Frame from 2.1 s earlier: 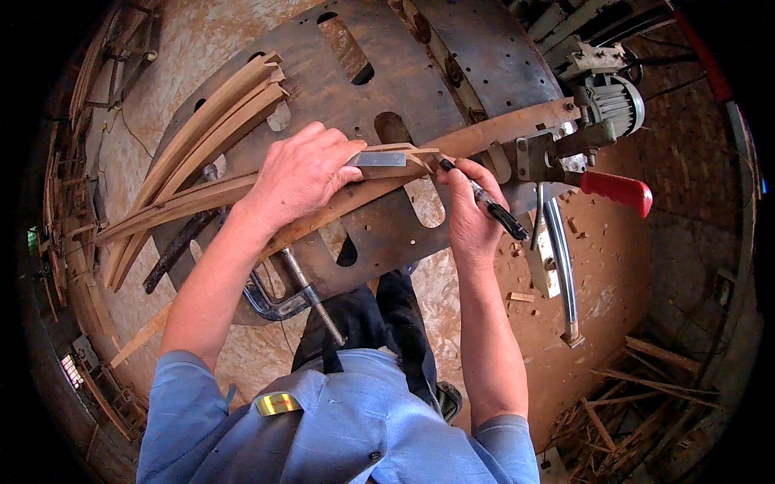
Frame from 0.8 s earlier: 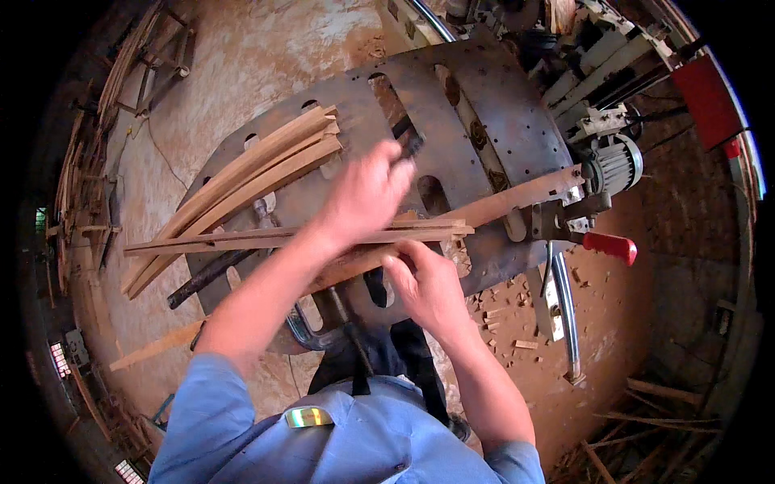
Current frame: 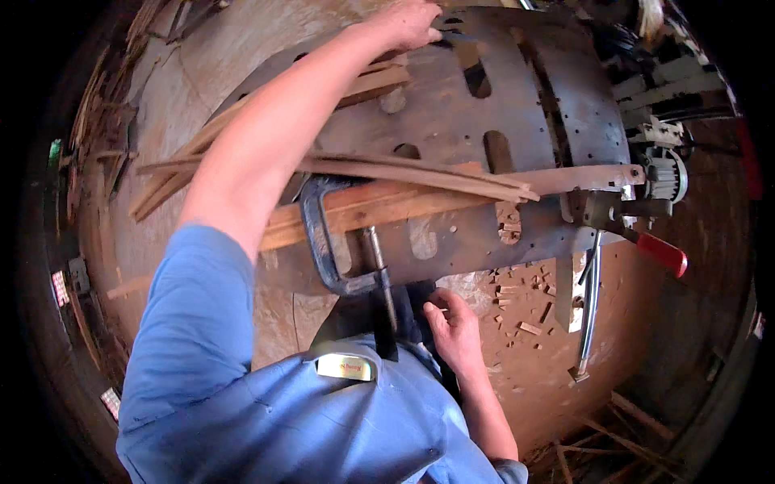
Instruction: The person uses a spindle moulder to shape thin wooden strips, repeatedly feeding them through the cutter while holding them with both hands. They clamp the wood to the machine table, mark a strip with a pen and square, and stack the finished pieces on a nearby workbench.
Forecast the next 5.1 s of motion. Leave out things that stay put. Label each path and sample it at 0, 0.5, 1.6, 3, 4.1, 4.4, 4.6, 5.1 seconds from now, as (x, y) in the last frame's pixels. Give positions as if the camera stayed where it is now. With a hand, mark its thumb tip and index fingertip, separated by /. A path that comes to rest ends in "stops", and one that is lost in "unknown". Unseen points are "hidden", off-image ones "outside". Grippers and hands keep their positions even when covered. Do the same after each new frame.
curved wooden strip: (345, 165) (345, 165) (345, 165) (345, 165) (278, 146) (262, 177) (297, 188) (371, 185)
large black C-clamp: (320, 242) (327, 221) (339, 214) (510, 217) (491, 240) stops
short wooden block: (375, 192) (375, 192) (375, 192) (355, 188) (310, 259) (327, 268) stops
left hand: (435, 35)/(425, 20) (321, 249)/(324, 260) (353, 243)/(359, 239) (306, 211)/(299, 193) (244, 275)/(247, 271) (271, 284)/(266, 278) (251, 267)/(235, 252) (287, 229)/(285, 194)
right hand: (426, 307)/(436, 292) (414, 299)/(392, 314) (427, 299)/(419, 295) (484, 261)/(476, 268) (379, 154)/(400, 132) (371, 178)/(391, 155) (372, 190)/(391, 165) (399, 203)/(411, 184)

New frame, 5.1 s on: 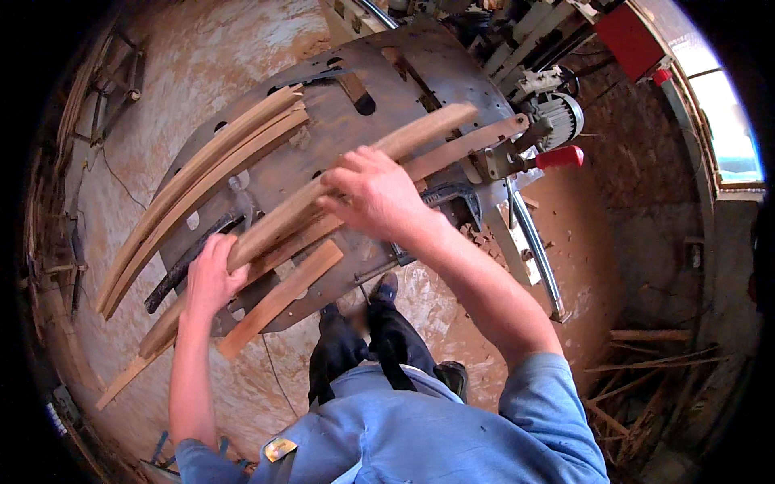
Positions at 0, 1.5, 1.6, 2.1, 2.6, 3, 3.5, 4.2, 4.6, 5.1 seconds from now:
curved wooden strip: (303, 203) (296, 231) (298, 229) (305, 228) (359, 198) (348, 188) (359, 176) (382, 184) (388, 184) (407, 173)
claw hammer: (200, 249) (200, 249) (203, 247) (201, 231) stops
slotted metal sliding table: (339, 151) (339, 151) (339, 151) (339, 151) (339, 151) (339, 151) (344, 151) (355, 167) (361, 166) (362, 163)
left hand: (242, 267)/(233, 234) (246, 226)/(242, 206) (217, 247)/(213, 226) (215, 231)/(210, 213) (343, 206)/(338, 192) (328, 195)/(325, 187) (351, 189)/(342, 176) (376, 195)/(372, 177) (391, 185)/(387, 171) (412, 168)/(413, 157)
right hand: (327, 202)/(332, 184) (349, 215)/(346, 183) (343, 216)/(339, 186) (343, 210)/(350, 193) (409, 232)/(412, 231) (472, 245)/(457, 253) (476, 215)/(459, 215) (466, 238)/(453, 243) (486, 220)/(476, 235) (472, 239)/(463, 247)

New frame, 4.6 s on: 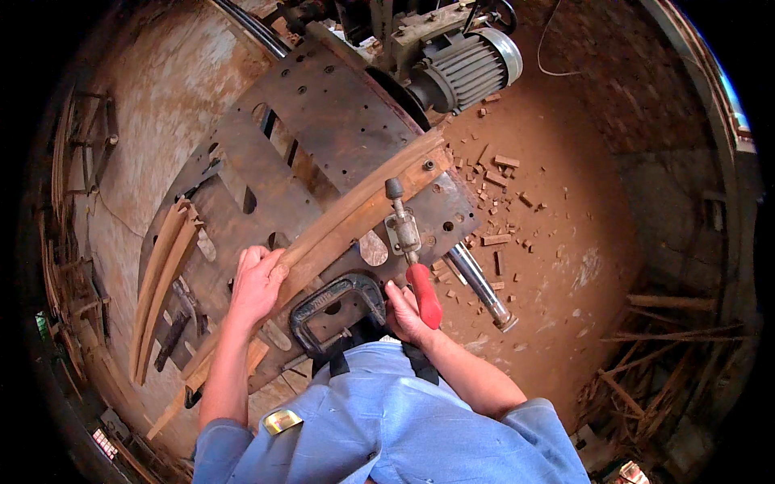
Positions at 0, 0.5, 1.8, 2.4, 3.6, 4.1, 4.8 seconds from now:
curved wooden strip: (297, 248) (306, 236) (349, 266) (345, 256) (339, 252) stops
slotted metal sliding table: (288, 212) (291, 205) (334, 205) (330, 197) (323, 192) (320, 189) (318, 181)
left hand: (282, 271)/(280, 252) (294, 252)/(295, 235) (302, 297)/(303, 263) (301, 289)/(300, 256) (294, 284)/(294, 250) stops
right hand: (386, 277)/(383, 289) (391, 281)/(389, 285) (416, 335)/(411, 331) (405, 334)/(409, 313) (405, 327)/(405, 315) (404, 334)/(406, 319) (404, 329)/(407, 322)

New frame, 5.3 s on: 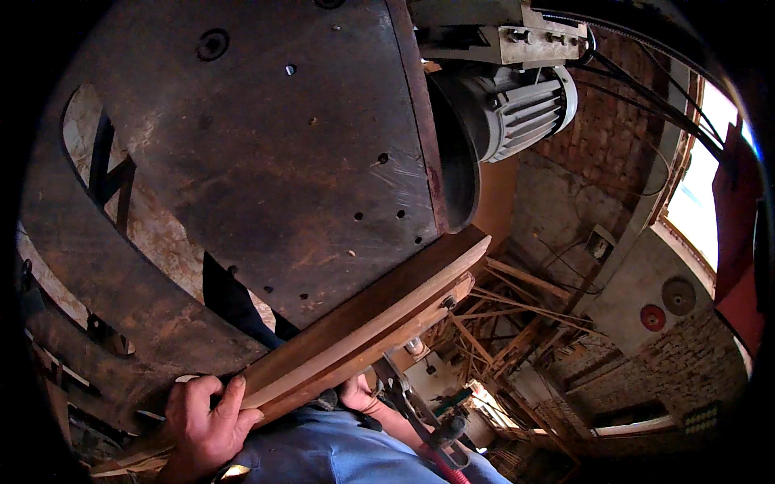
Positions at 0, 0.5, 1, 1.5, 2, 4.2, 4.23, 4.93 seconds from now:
curved wooden strip: (291, 365) (294, 367) (292, 364) (291, 363) (283, 323) (150, 292) stops
large black C-clamp: hidden hidden hidden hidden (322, 351) (308, 365) (304, 375) (238, 475)
short wooden block: hidden hidden hidden hidden hidden (118, 482) (115, 481) (91, 442)
slotted metal sliding table: (222, 215) (224, 219) (223, 217) (223, 215) (110, 415) stops
left hand: (254, 420)/(237, 383) (258, 420)/(241, 384) (257, 418)/(241, 382) (255, 417)/(239, 381) (259, 401)/(239, 373) outside/(118, 480) outside/(116, 480) (99, 456)/(88, 443)
right hand: (334, 367)/(329, 349) (341, 365)/(328, 352) (329, 371)/(328, 354) (334, 367)/(329, 352) (357, 324)/(342, 306) (341, 384)/(325, 389) (335, 393)/(318, 397) (221, 470)/(211, 462)

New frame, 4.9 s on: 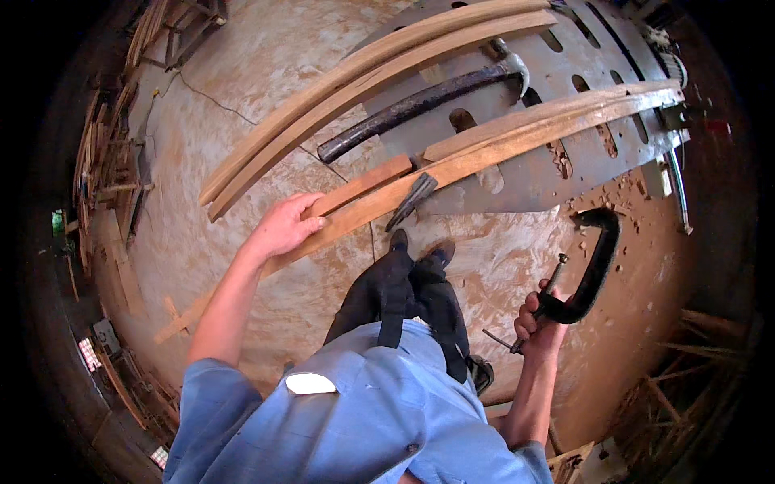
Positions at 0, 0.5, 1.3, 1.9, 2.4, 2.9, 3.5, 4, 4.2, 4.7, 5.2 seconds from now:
large black C-clamp: (601, 264) (516, 310) (303, 269) (303, 268) (292, 261) stops
short wooden block: (345, 194) (352, 202) (370, 189) (365, 192) (360, 196) stops
left hand: (320, 224)/(325, 201) (323, 226)/(333, 213) (322, 228)/(331, 214) (324, 225)/(325, 220) (314, 188)/(329, 200) (315, 195)/(321, 208) (320, 210)/(323, 210) (322, 209)/(317, 209) stops
right hand: (559, 292)/(545, 284) (474, 324)/(467, 312) (363, 281)/(364, 279) (367, 277)/(368, 275) (365, 266)/(371, 268) (359, 269)/(372, 269) (380, 321)/(389, 308) (406, 324)/(405, 310) (381, 336)/(388, 320) (378, 325)/(389, 323) (422, 295)/(408, 300)

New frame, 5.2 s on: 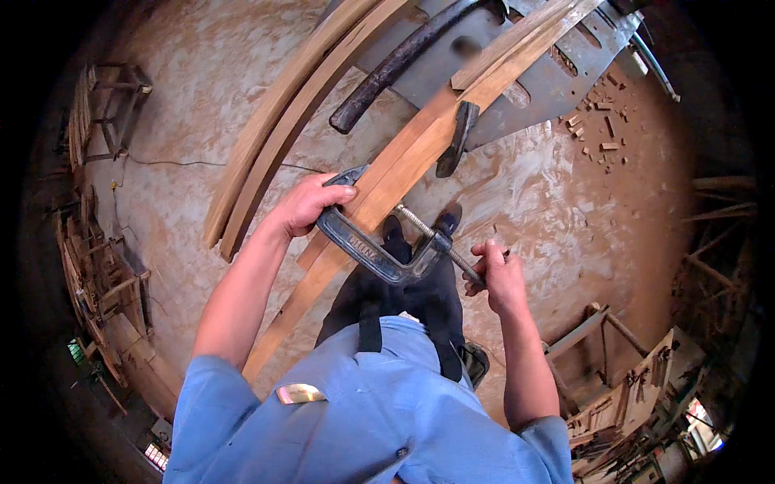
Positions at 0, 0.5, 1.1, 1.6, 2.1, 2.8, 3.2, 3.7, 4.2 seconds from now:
curved wooden strip: (518, 33) (518, 33) (518, 33) outside (558, 2) (559, 1) (558, 5) outside outside
large black C-clamp: (358, 246) (360, 244) (339, 192) stops
claw hammer: (400, 58) (400, 58) (397, 48) (423, 35) stops
slotted metal sliding table: (496, 33) (496, 33) (496, 33) (496, 33) (496, 33) (496, 33) (496, 33) (496, 33) outside
left hand: (353, 191)/(343, 196) (355, 192)/(349, 198) (354, 122)/(341, 111) (564, 38)/(547, 1) (573, 23)/outside (573, 24)/outside (575, 25)/outside (587, 14)/outside (584, 13)/outside
right hand: (490, 239)/(476, 252) (473, 248)/(463, 264) (574, 215)/(559, 224) (617, 167)/(606, 170) (655, 123)/(647, 125) unknown

